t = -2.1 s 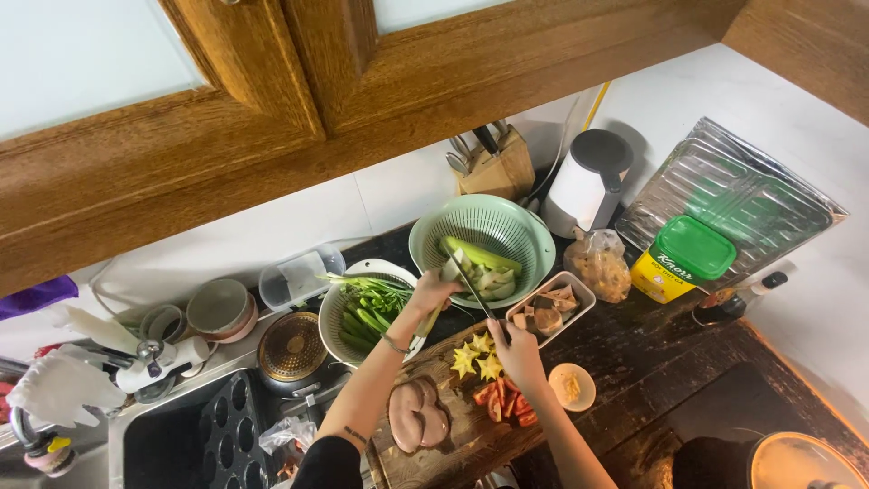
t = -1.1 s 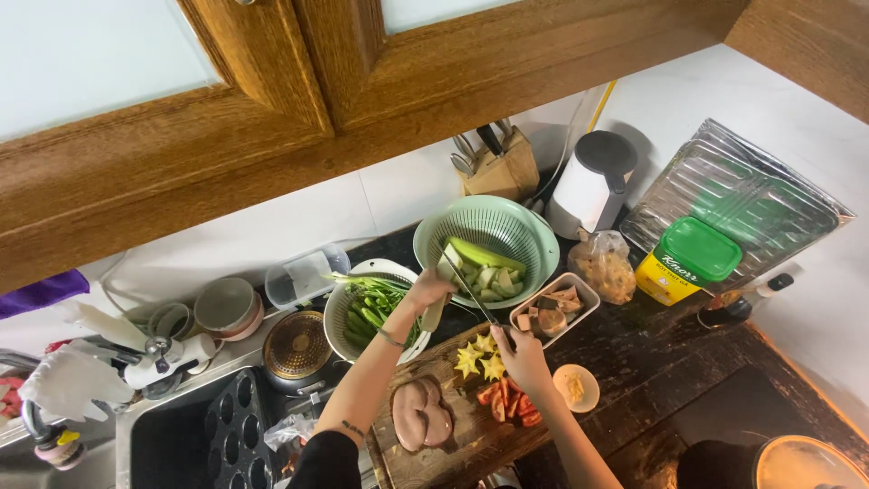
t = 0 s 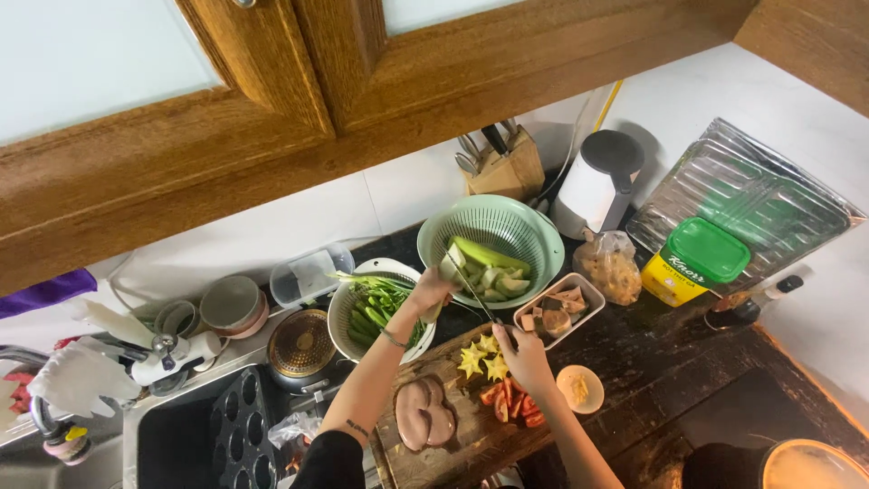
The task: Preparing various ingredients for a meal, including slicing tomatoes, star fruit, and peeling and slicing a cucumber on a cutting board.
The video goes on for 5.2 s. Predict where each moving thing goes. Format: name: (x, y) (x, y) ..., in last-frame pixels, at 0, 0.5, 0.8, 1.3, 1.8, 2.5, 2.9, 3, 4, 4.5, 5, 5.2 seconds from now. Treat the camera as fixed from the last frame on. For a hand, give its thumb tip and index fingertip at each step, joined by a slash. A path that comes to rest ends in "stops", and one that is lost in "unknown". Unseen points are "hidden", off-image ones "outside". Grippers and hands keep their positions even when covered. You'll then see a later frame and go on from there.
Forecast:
kitchen knife: (478, 296) (489, 301) (496, 294) (482, 300) (486, 304) (484, 293) (484, 296) (490, 294) (493, 294) (481, 301) (485, 299) (493, 294)
peeled green gourd piece: (441, 287) (445, 293) (457, 298) (450, 272) (444, 283) (453, 280) (460, 279) (464, 281) (469, 275) (458, 273) (461, 282) (468, 283)
left hand: (461, 286)/(455, 286) (467, 290)/(464, 279) (476, 296)/(473, 279) (461, 283)/(456, 288) (460, 290)/(457, 267) (458, 271)/(455, 265) (463, 277)/(465, 277) (465, 278)/(468, 279) (469, 271)/(472, 265) (455, 278)/(455, 272) (461, 278)/(467, 281) (465, 283)/(470, 285)
right hand: (496, 328)/(497, 330) (497, 314)/(502, 321) (498, 304)/(504, 326) (495, 328)/(497, 329) (491, 312)/(495, 333) (495, 322)/(499, 328) (489, 306)/(495, 319) (491, 305)/(498, 324) (496, 307)/(496, 328) (488, 322)/(493, 325) (490, 315)/(492, 319) (495, 306)/(500, 322)

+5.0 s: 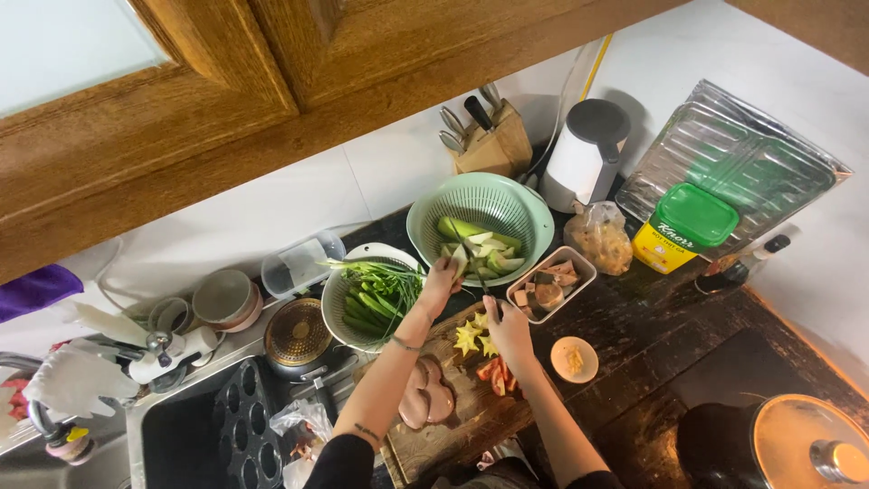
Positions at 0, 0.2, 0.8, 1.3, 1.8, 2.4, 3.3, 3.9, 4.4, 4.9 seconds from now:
kitchen knife: (481, 278) (489, 273) (475, 275) (480, 266) (496, 266) (483, 267) (476, 263) (514, 266) (566, 299) (529, 292)
peeled green gourd piece: (456, 262) (463, 263) (448, 255) (454, 257) (459, 255) (451, 243) (450, 236) hidden hidden hidden
long peeled green gourd: (479, 234) (479, 234) (479, 234) (479, 234) (479, 234) (479, 234) (479, 234) (479, 234) (485, 222) (507, 200)
left hand: (456, 258)/(462, 262) (460, 263)/(466, 265) (457, 256)/(454, 250) (462, 259)/(460, 256) (457, 253)/(458, 253) (456, 244)/(454, 235) (455, 235)/(451, 227) (453, 234)/(456, 221) (448, 238)/(470, 221) (449, 229)/(446, 213)
right hand: (486, 294)/(489, 298) (491, 285)/(497, 301) (485, 299)/(489, 303) (482, 286)/(488, 295) (497, 276)/(502, 290) (491, 291)/(492, 320) (485, 286)/(477, 302) (514, 287)/(501, 308) (573, 333)/(555, 341) (539, 340)/(530, 344)

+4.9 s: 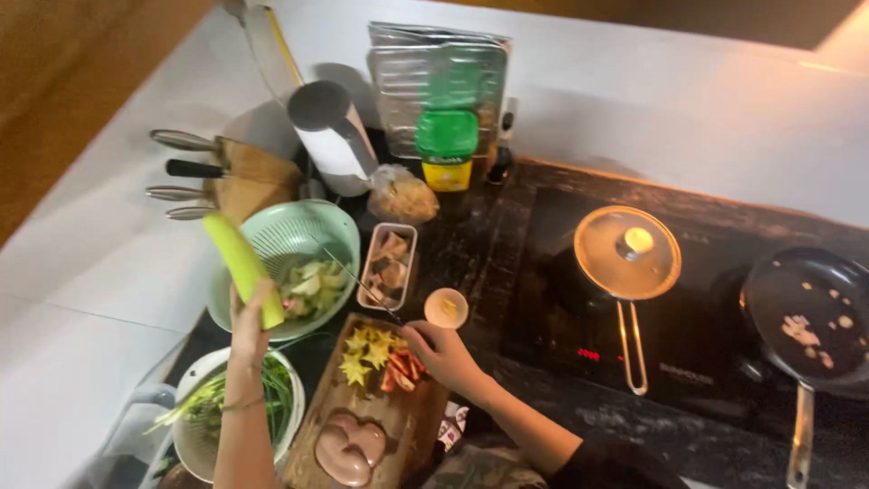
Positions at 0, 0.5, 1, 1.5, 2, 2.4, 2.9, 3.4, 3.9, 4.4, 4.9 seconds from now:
kitchen knife: (373, 296) (505, 356) (517, 355) (529, 337) (530, 336) (444, 301) (364, 347) (342, 327) (349, 315) (340, 324) (348, 327)
long peeled green gourd: (244, 268) (264, 300) (286, 299) (284, 305) (293, 304) (279, 290) (287, 291) (296, 296) (313, 308) (295, 324) (308, 331)
left hand: (269, 285)/(259, 269) (241, 287)/(269, 278) (255, 285)/(284, 280) (250, 294)/(280, 285) (253, 292)/(281, 275) (253, 267)/(281, 257) (262, 276)/(289, 263) (272, 277)/(298, 268) (287, 285)/(317, 272) (242, 291)/(270, 277) (260, 288)/(301, 280)
right hand: (407, 332)/(405, 338) (527, 385)/(536, 372) (537, 383)/(550, 379) (541, 369)/(555, 369) (542, 368)/(555, 367) (458, 352)/(460, 346) (373, 369)/(382, 362) (365, 359)/(379, 350) (363, 346)/(374, 336) (368, 366)/(380, 363) (364, 352)/(373, 341)

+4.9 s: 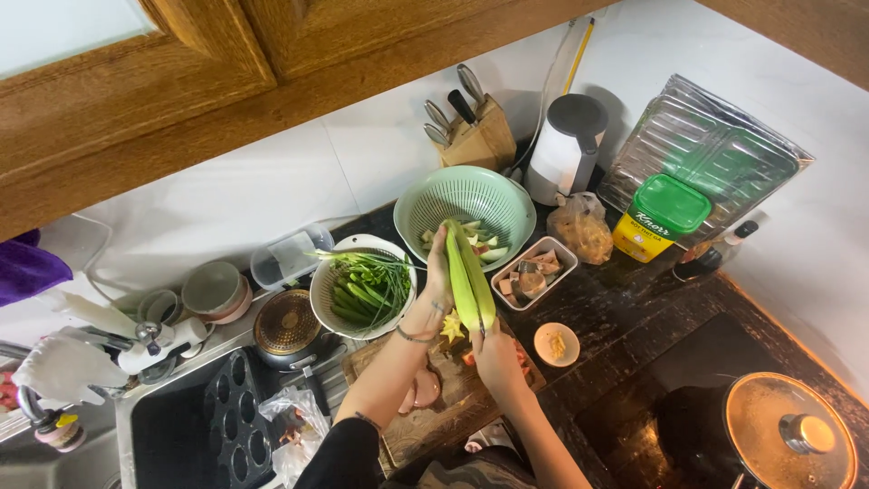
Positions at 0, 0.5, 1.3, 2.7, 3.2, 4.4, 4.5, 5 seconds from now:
kitchen knife: (475, 299) (490, 270) (553, 200) (494, 261) (484, 262) (489, 253) (496, 255) (477, 261)
long peeled green gourd: (470, 274) (464, 260) (450, 287) (452, 261) (441, 250) (451, 243) (453, 241) (445, 246)
left hand: (439, 226)/(468, 240) (478, 276)/(451, 251) (447, 297)/(463, 291) (448, 281)/(452, 249) (442, 265)/(443, 234) (451, 265)/(443, 247) (451, 263)/(443, 247) (444, 257)/(435, 240)
right hand: (475, 326)/(485, 324) (507, 296)/(523, 284) (567, 233)/(580, 238) (505, 272)/(507, 280) (503, 288)/(506, 292) (497, 264)/(508, 283) (500, 263)/(509, 284) (494, 287)/(497, 293)

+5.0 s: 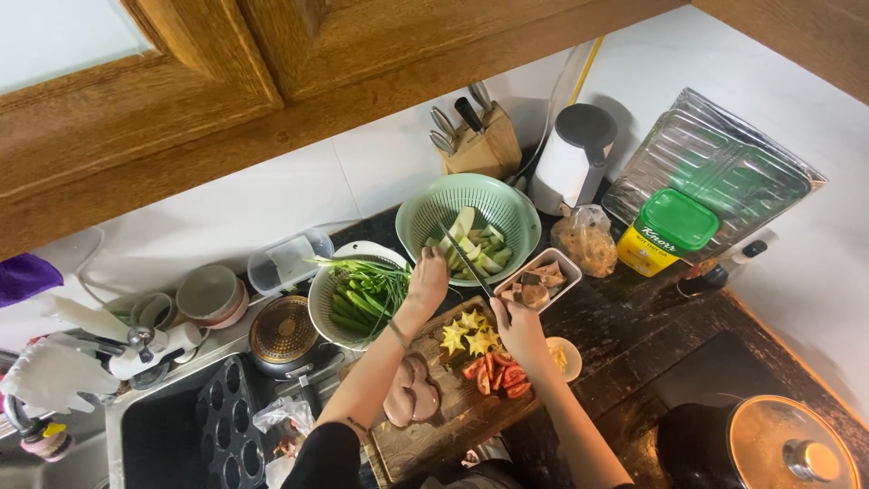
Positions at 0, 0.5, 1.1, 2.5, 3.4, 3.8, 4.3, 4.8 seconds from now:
left hand: (441, 265)/(432, 247) (451, 268)/(442, 254) (448, 267)/(439, 250) (451, 273)/(432, 259) (461, 274)/(443, 256) (446, 264)/(430, 254) (459, 274)/(443, 261) (442, 260)/(431, 254)
right hand: (492, 299)/(495, 305) (495, 279)/(505, 298) (487, 294)/(494, 307) (487, 294)/(494, 310) (489, 280)/(499, 301) (483, 306)/(489, 315) (487, 285)/(497, 302) (480, 311)/(486, 317)

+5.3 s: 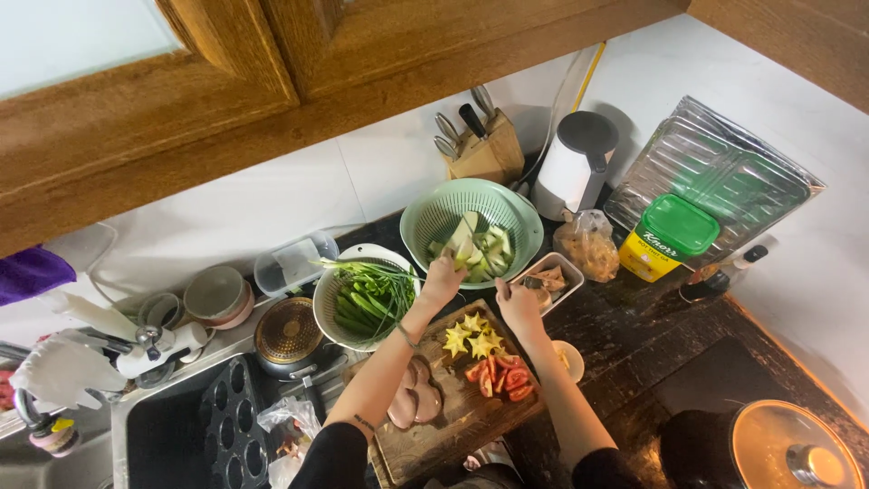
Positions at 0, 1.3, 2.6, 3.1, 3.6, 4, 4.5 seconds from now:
kitchen knife: (493, 272) (490, 268) (477, 268) (475, 270) (476, 273) (489, 264) (474, 270)
left hand: (465, 268)/(448, 252) (467, 264)/(461, 252) (456, 254)/(452, 246) (452, 250)/(448, 245) (456, 249)/(454, 248) (467, 250)/(466, 253) (456, 244)/(455, 242)
right hand: (496, 281)/(502, 299) (492, 281)/(496, 296) (486, 298)/(490, 310) (487, 296)/(490, 304) (487, 301)/(489, 308) (490, 278)/(497, 294) (485, 295)/(489, 300)

